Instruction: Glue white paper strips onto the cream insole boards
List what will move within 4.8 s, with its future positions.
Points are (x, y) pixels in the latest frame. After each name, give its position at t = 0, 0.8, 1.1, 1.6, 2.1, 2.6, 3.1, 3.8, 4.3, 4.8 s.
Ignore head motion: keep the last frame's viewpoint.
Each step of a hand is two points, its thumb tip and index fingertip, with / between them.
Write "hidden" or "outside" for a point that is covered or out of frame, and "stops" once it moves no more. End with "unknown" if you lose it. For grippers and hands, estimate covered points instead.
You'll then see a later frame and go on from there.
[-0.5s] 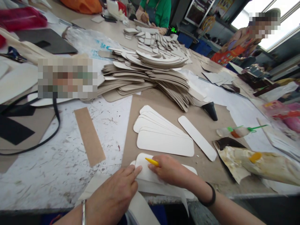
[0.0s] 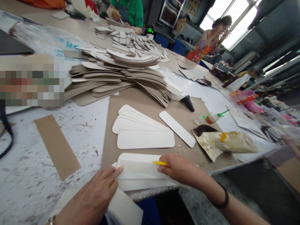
yellow-handled glue brush: (162, 164) (177, 163) (176, 163) (179, 163) (182, 165) (181, 169) (171, 167) (186, 172) (184, 175) (183, 169)
left hand: (102, 186)/(121, 180) (104, 189)/(116, 188) (109, 189)/(112, 193) (103, 188)/(118, 184) (106, 187)/(116, 187) (109, 186)/(116, 187) (104, 184)/(115, 186) (108, 186)/(111, 186) unknown
right hand: (160, 169)/(162, 171) (172, 166)/(172, 167) (173, 164)/(172, 167) (176, 163)/(180, 165) (180, 163)/(176, 162) (179, 169)/(174, 169) (177, 166)/(172, 165) (176, 172)/(179, 183) (177, 176)/(180, 183) (178, 168)/(179, 172)

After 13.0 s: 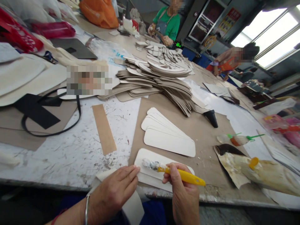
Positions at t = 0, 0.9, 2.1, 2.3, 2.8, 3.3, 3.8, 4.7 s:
yellow-handled glue brush: (173, 172) (189, 183) (230, 205) (228, 202) (220, 199) (206, 196) (192, 187) (231, 210)
stack of white paper strips: (122, 194) (119, 188) hidden hidden hidden (127, 195) (123, 193) (126, 198)
left hand: (132, 184)/(140, 180) (126, 185)/(140, 180) unknown
right hand: (171, 164)/(168, 167) (186, 174)/(183, 177) (224, 194)/(220, 196) (220, 191)/(215, 194) (213, 188)/(208, 190) (204, 187)/(198, 188) (192, 177)/(186, 181) (225, 197)/(220, 199)

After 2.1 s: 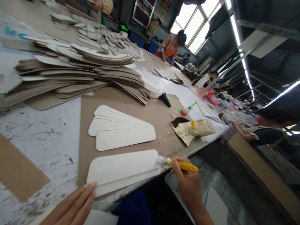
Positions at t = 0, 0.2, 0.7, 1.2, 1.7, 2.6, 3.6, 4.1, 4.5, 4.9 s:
yellow-handled glue brush: (178, 164) (177, 164) (170, 165) (161, 170) (148, 170) (179, 168) (108, 188) (142, 181) (146, 161) (114, 157)
stack of white paper strips: hidden hidden hidden (81, 224) outside outside outside outside outside outside
single white paper strip: hidden hidden hidden hidden hidden hidden (79, 194) (122, 185) (137, 173) (125, 173)
right hand: (174, 159)/(173, 161) (171, 159)/(169, 163) (165, 160)/(163, 163) (157, 164)/(155, 167) (145, 163)/(143, 167) (174, 162)/(173, 164) (71, 206)/(86, 199) (132, 164)/(139, 160) (132, 169)/(141, 173) (108, 166)/(114, 169)

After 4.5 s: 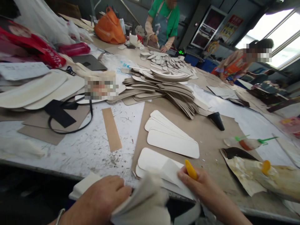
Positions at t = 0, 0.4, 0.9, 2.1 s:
yellow-handled glue brush: (191, 171) (159, 153) (157, 155) (198, 177)
stack of white paper strips: (127, 201) (125, 187) (126, 180) (132, 183)
single white paper strip: (180, 178) (166, 172) (167, 171) (164, 171)
left hand: (123, 195)/(125, 204) (135, 175)/(140, 180) (135, 170)/(141, 176) (134, 172)/(142, 175)
right hand: (177, 171)/(183, 181) (154, 158)/(158, 163) (154, 159)/(155, 164) (192, 174)/(193, 180)

